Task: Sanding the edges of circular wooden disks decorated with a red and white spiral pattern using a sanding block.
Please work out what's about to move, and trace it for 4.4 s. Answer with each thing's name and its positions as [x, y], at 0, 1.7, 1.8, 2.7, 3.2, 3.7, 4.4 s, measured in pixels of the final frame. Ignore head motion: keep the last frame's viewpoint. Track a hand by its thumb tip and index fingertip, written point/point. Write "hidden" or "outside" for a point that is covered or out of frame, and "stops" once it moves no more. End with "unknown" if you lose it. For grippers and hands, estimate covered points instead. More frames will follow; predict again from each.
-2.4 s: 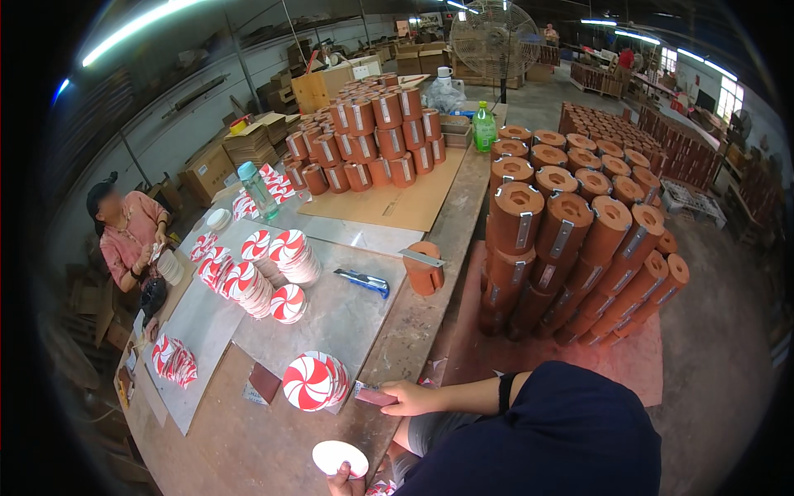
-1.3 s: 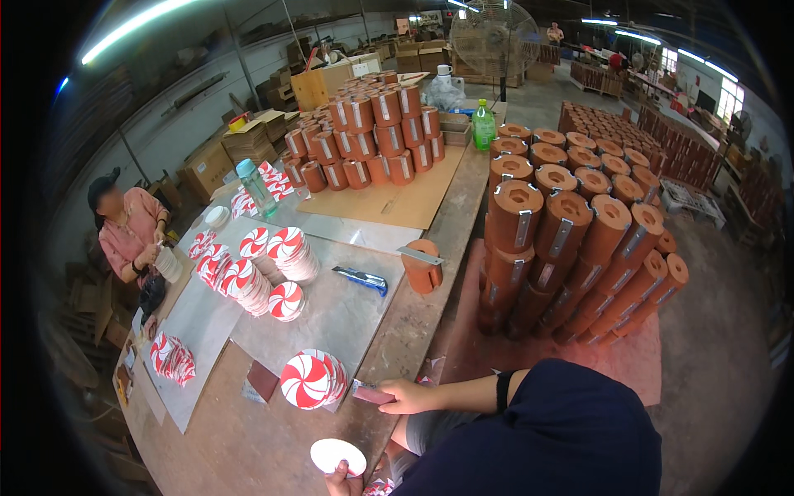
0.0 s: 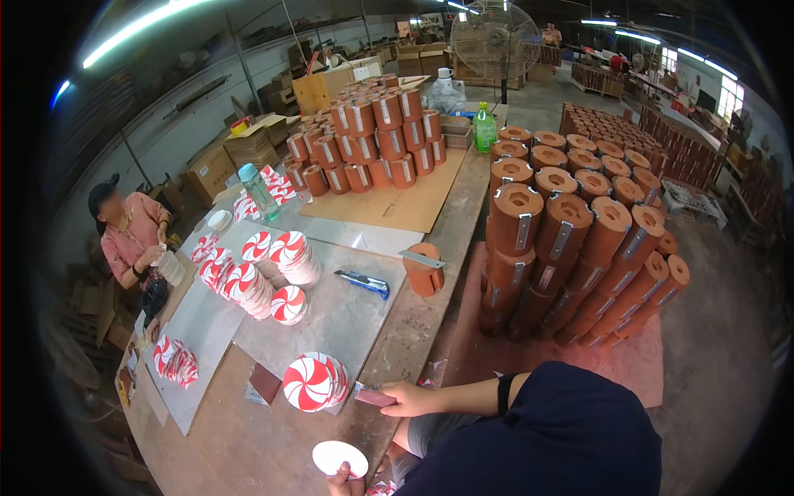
red and white spiral disk: [340, 459] [339, 456] [340, 457] [315, 453] stops
folded sandpaper piece: [373, 397] [374, 393] [374, 394] [316, 432] [327, 426] [328, 418] [331, 420]
left hand: [348, 463]/[341, 448] [350, 465]/[341, 449] [350, 467]/[341, 451] [313, 462]/[310, 443] stops
right hand: [383, 412]/[382, 402] [385, 411]/[385, 400] [384, 412]/[384, 401] [341, 445]/[306, 447] [351, 431]/[321, 441] [353, 423]/[320, 431] [353, 420]/[320, 430]

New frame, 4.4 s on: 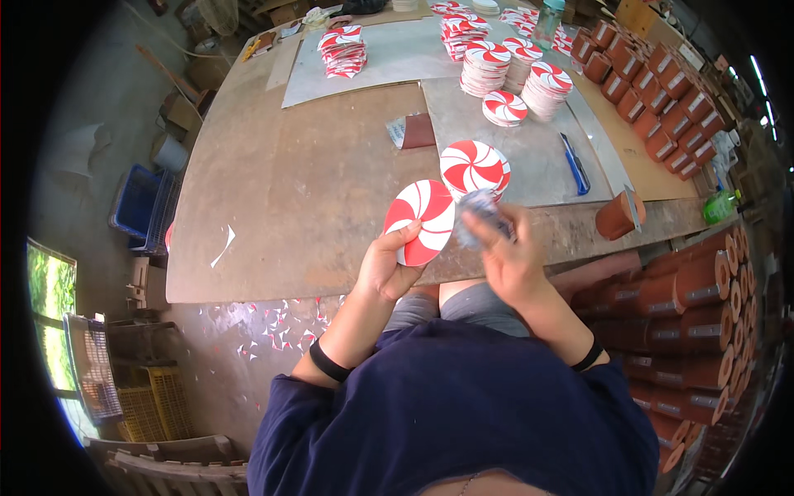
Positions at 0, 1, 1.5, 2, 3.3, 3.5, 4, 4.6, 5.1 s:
red and white spiral disk: [419, 222] [422, 236] [427, 249] [431, 260] [431, 240] [437, 239] [445, 274] [438, 284] [457, 243]
folded sandpaper piece: [483, 216] [500, 203] [477, 269] [504, 209] [511, 202] [519, 200] [486, 223] [470, 232] [514, 209]
left hand: [413, 224]/[422, 210] [416, 239]/[428, 211] [418, 258]/[434, 219] [419, 268]/[435, 228] [434, 256]/[431, 231] [435, 256]/[433, 236] [431, 250]/[426, 233] [433, 245]/[436, 249] [408, 219]/[406, 207]
right hand: [491, 237]/[471, 212] [498, 230]/[482, 203] [491, 259]/[468, 245] [502, 237]/[486, 216] [482, 236]/[492, 213] [491, 228]/[498, 210] [470, 256]/[476, 209] [458, 265]/[465, 222] [488, 230]/[503, 201]

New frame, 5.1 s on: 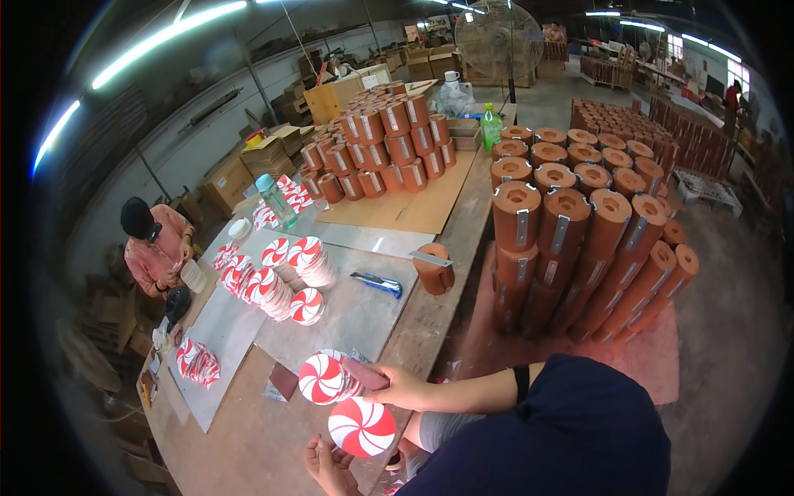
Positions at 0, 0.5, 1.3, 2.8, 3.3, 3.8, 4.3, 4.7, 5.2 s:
red and white spiral disk: [362, 427] [346, 419] [329, 431] [330, 426] [328, 437] [317, 432] [317, 435] [325, 435] [329, 435]
folded sandpaper piece: [365, 372] [358, 369] [352, 355] [359, 423] [358, 410] [349, 405] [342, 456] [348, 427] [350, 400]
left hand: [327, 442]/[321, 435] [342, 434]/[336, 423] [325, 440]/[321, 421] [325, 433]/[324, 420] [324, 438]/[326, 425] [316, 442]/[315, 428] [322, 448]/[325, 437] [322, 444]/[323, 430] [325, 441]/[325, 426]
right hand: [366, 401]/[356, 375] [355, 395]/[349, 372] [360, 385]/[339, 373] [372, 414]/[343, 420] [375, 414]/[349, 415] [354, 423]/[343, 403] [346, 443]/[334, 430] [360, 421]/[331, 426] [367, 404]/[338, 409]

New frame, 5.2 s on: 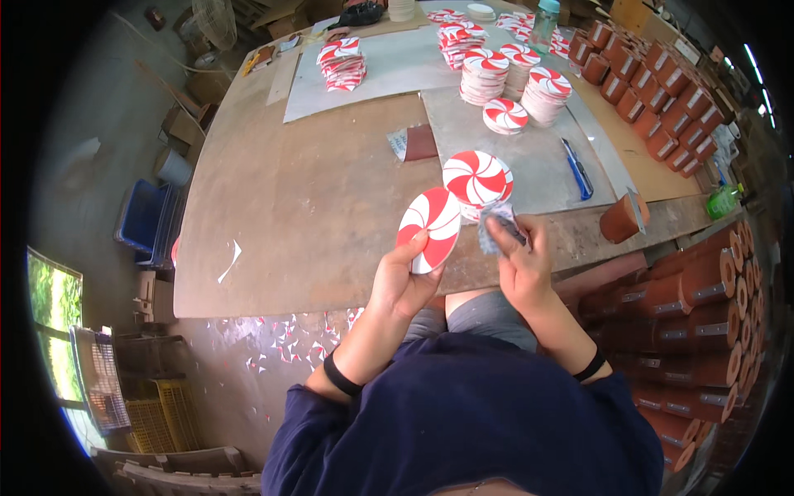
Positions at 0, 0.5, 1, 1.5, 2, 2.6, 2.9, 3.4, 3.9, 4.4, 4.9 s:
red and white spiral disk: [429, 229] [429, 229] [438, 247] [437, 273] [449, 276] [451, 221] [448, 220] [432, 235] [445, 260] [444, 227] [411, 238]
folded sandpaper piece: [499, 227] [461, 268] [492, 265] [524, 221] [521, 214] [527, 208] [491, 244] [519, 207] [508, 213] [510, 213] [494, 230]
left hand: [421, 231]/[432, 218] [419, 234]/[429, 221] [431, 253]/[434, 216] [429, 286]/[437, 239] [441, 288]/[449, 256] [447, 224]/[453, 204] [439, 218]/[449, 203] [429, 239]/[437, 212] [443, 266]/[441, 231] [442, 239]/[441, 215] [406, 240]/[411, 209]
right hand: [501, 245]/[486, 222] [479, 264]/[453, 252] [508, 261]/[489, 240] [515, 250]/[501, 223] [508, 251]/[503, 221] [507, 229]/[507, 212] [509, 249]/[501, 222] [504, 236]/[509, 205] [494, 243]/[499, 204] [486, 229]/[501, 197] [486, 259]/[489, 230]

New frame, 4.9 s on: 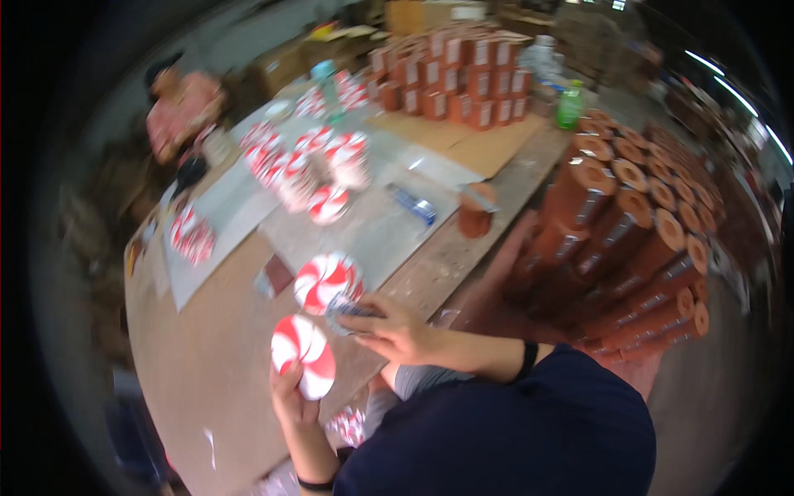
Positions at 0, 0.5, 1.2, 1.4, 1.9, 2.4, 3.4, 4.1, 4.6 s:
red and white spiral disk: [303, 356] [316, 348] [318, 358] [321, 357] [325, 366] [303, 336] [309, 345] [327, 331] [291, 327]
folded sandpaper piece: [352, 315] [359, 335] [346, 303] [360, 336] [358, 269] [396, 234] [315, 328] [321, 292] [361, 264]
left hand: [297, 361]/[292, 333] [306, 349]/[299, 324] [313, 358]/[302, 330] [316, 357]/[302, 331] [333, 377]/[307, 358] [295, 346]/[279, 324] [318, 348]/[310, 338] [322, 341]/[312, 339] [288, 344]/[270, 319]
right hand: [365, 339]/[345, 320] [374, 330]/[339, 332] [372, 322]/[340, 325] [375, 330]/[339, 336] [372, 290]/[343, 279] [397, 254]/[388, 230] [344, 325]/[304, 333] [351, 301]/[314, 297] [378, 286]/[355, 271]

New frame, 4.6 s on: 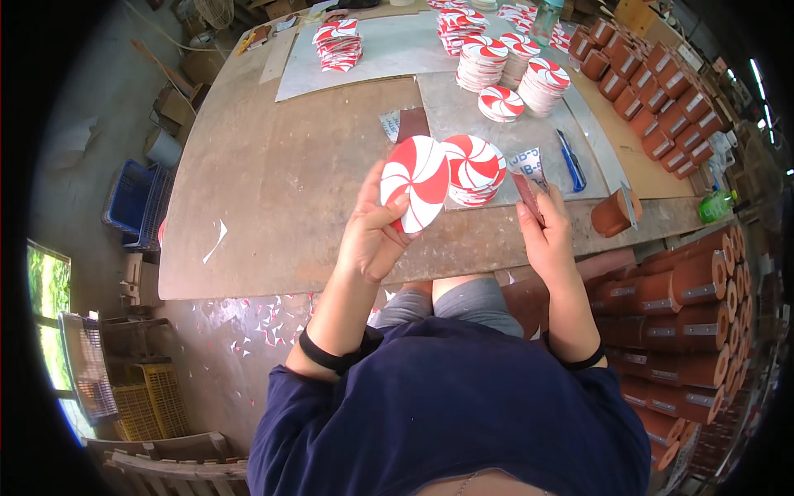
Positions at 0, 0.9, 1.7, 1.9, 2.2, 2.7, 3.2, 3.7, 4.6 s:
red and white spiral disk: [414, 184] [436, 193] [460, 229] [446, 218] [431, 191] [447, 202] [442, 191] [440, 179] [438, 176]
folded sandpaper piece: [527, 177] [453, 234] [496, 175] [500, 182] [502, 194] [506, 182] [497, 194] [492, 209] [468, 218]
left hand: [403, 198]/[392, 162] [424, 199]/[428, 177] [449, 236]/[444, 183] [434, 227]/[425, 175] [421, 200]/[399, 158] [420, 192]/[433, 181] [419, 190]/[428, 174] [416, 189]/[429, 172] [415, 186]/[423, 168]
right hand: [525, 207]/[518, 180] [476, 250]/[445, 231] [516, 208]/[492, 185] [515, 216]/[490, 197] [510, 228]/[491, 208] [502, 213]/[491, 186] [495, 221]/[486, 193] [489, 235]/[474, 211] [482, 239]/[466, 212]

